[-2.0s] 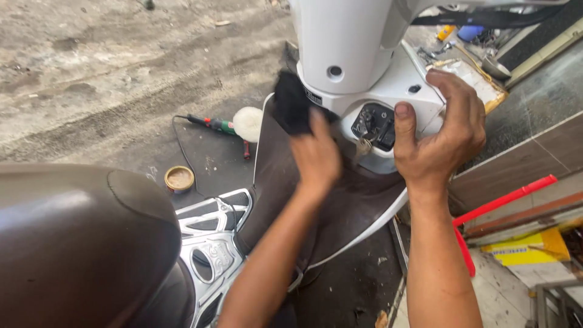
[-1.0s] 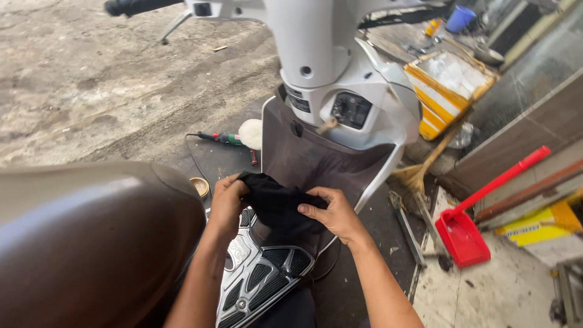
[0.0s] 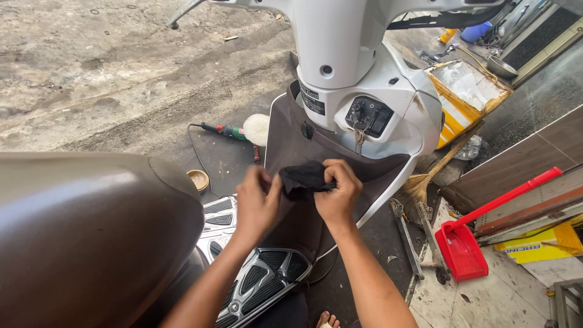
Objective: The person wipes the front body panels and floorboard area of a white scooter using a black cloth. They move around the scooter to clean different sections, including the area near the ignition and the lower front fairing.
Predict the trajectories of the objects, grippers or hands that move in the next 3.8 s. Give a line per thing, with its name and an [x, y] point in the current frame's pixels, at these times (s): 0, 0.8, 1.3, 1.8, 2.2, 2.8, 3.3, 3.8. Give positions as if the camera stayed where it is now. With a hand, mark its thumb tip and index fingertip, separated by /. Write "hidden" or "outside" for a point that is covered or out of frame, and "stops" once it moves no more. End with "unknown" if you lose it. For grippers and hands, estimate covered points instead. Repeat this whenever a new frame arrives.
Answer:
black cloth: [303, 179] [290, 142] [279, 123] [283, 118] [284, 97] [297, 226] [289, 156] [288, 114]
left hand: [281, 176]/[279, 192] [272, 140]/[292, 142] [315, 131]/[308, 114] [312, 130]/[305, 109] [315, 115]/[306, 95] [298, 187]/[309, 184] [268, 144]/[278, 117] [267, 121]/[273, 107]
right hand: [322, 172]/[328, 186] [300, 210]/[305, 201] [303, 223]/[307, 213] [301, 220]/[305, 212] [298, 220]/[302, 213] [323, 213]/[305, 186] [301, 161]/[305, 156] [292, 140]/[293, 128]

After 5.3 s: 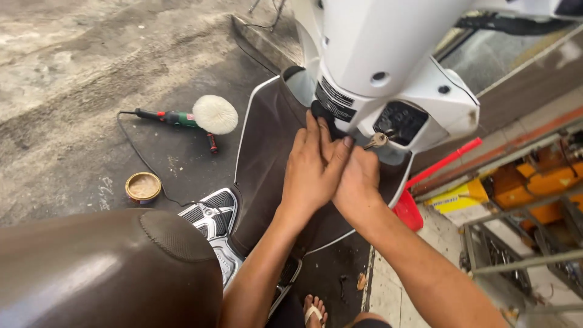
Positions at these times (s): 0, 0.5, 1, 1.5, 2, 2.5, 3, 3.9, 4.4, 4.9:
black cloth: [326, 118] [336, 135] [346, 141] [346, 140] [350, 149] [343, 144] [331, 128] [346, 247] [333, 263] [346, 216]
left hand: [351, 147]/[313, 117] [358, 161]/[322, 132] [367, 172]/[332, 137] [369, 172]/[334, 138] [375, 181]/[339, 145] [367, 174]/[331, 140] [354, 163]/[319, 129] [329, 138]/[322, 115] [344, 135]/[340, 119] [349, 136]/[340, 118]
right hand: [353, 168]/[343, 170] [340, 168]/[339, 178] [353, 182]/[349, 190] [351, 176]/[350, 184] [343, 182]/[342, 186] [342, 178]/[343, 177] [338, 170]/[340, 161] [361, 255]/[353, 245] [351, 269]/[342, 258] [371, 226]/[359, 207]

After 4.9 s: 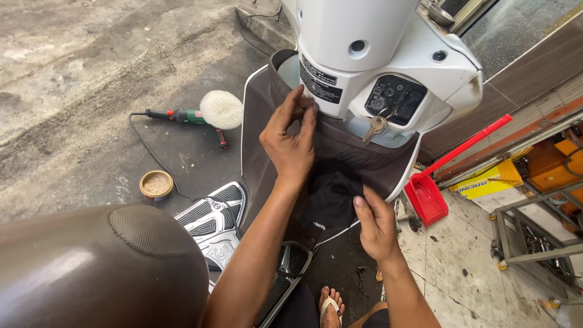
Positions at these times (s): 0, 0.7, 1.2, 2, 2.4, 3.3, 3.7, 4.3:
black cloth: [333, 194] [327, 189] [325, 195] [323, 200] [321, 200] [316, 208] [316, 208] [314, 204]
left hand: [316, 104]/[299, 85] [314, 102]/[295, 83] [319, 102]/[298, 81] [324, 105]/[304, 84] [325, 106]/[304, 82] [310, 116]/[294, 82] [318, 112]/[294, 82] [315, 118]/[301, 87]
right hand: [360, 202]/[347, 183] [351, 185]/[339, 169] [347, 189]/[335, 173] [343, 193]/[332, 180] [343, 196]/[332, 184] [341, 200]/[331, 189] [341, 201]/[330, 190] [334, 197]/[324, 188]

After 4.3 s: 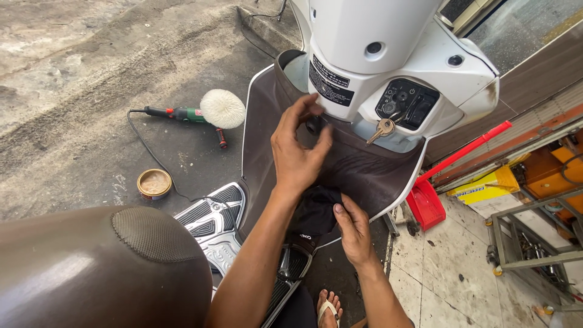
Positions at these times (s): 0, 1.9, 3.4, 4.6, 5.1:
black cloth: [315, 214] [273, 202] [364, 207] [107, 169] [127, 167]
left hand: [322, 129]/[311, 97] [273, 203]/[269, 197] outside unknown
right hand: [337, 208]/[326, 199] [330, 268]/[330, 231] [378, 196]/[347, 191] [104, 166]/[106, 164] [120, 161]/[125, 160]

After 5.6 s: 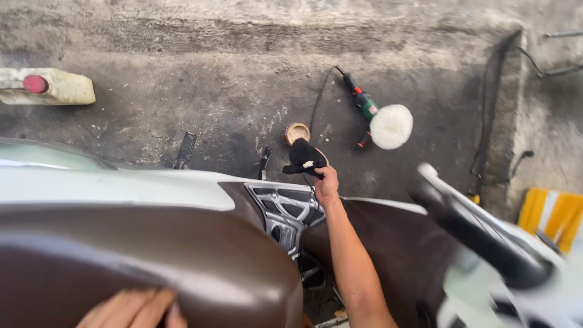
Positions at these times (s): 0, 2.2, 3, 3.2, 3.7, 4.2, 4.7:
black cloth: [305, 159] outside [350, 318] [347, 327] [369, 295] [394, 312] [393, 296]
left hand: [171, 300]/[169, 289] outside [329, 305]/[339, 296] [326, 300]/[335, 296] [367, 302]/[368, 287] [418, 323]/[414, 310] [400, 306]/[402, 295]

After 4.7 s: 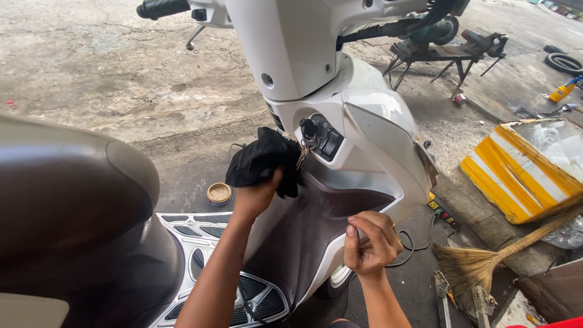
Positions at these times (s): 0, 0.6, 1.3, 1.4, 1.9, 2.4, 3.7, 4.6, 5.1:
black cloth: [264, 160] [266, 148] [271, 157] [269, 156] [270, 153] [267, 140] [277, 149] [277, 152] [266, 147]
left hand: [277, 169]/[273, 157] [290, 154]/[282, 141] [299, 158]/[292, 146] [298, 155]/[290, 144] [298, 153]/[291, 142] [291, 149]/[285, 138] [291, 152]/[279, 139] [298, 165]/[284, 149] [289, 162]/[274, 144]
right hand: [352, 226]/[351, 219] [351, 226]/[350, 219] [346, 221]/[345, 215] [345, 222]/[345, 215] [344, 220]/[344, 215] [342, 217]/[342, 213] [343, 214]/[341, 208] [338, 215]/[337, 209] [295, 200]/[311, 190]

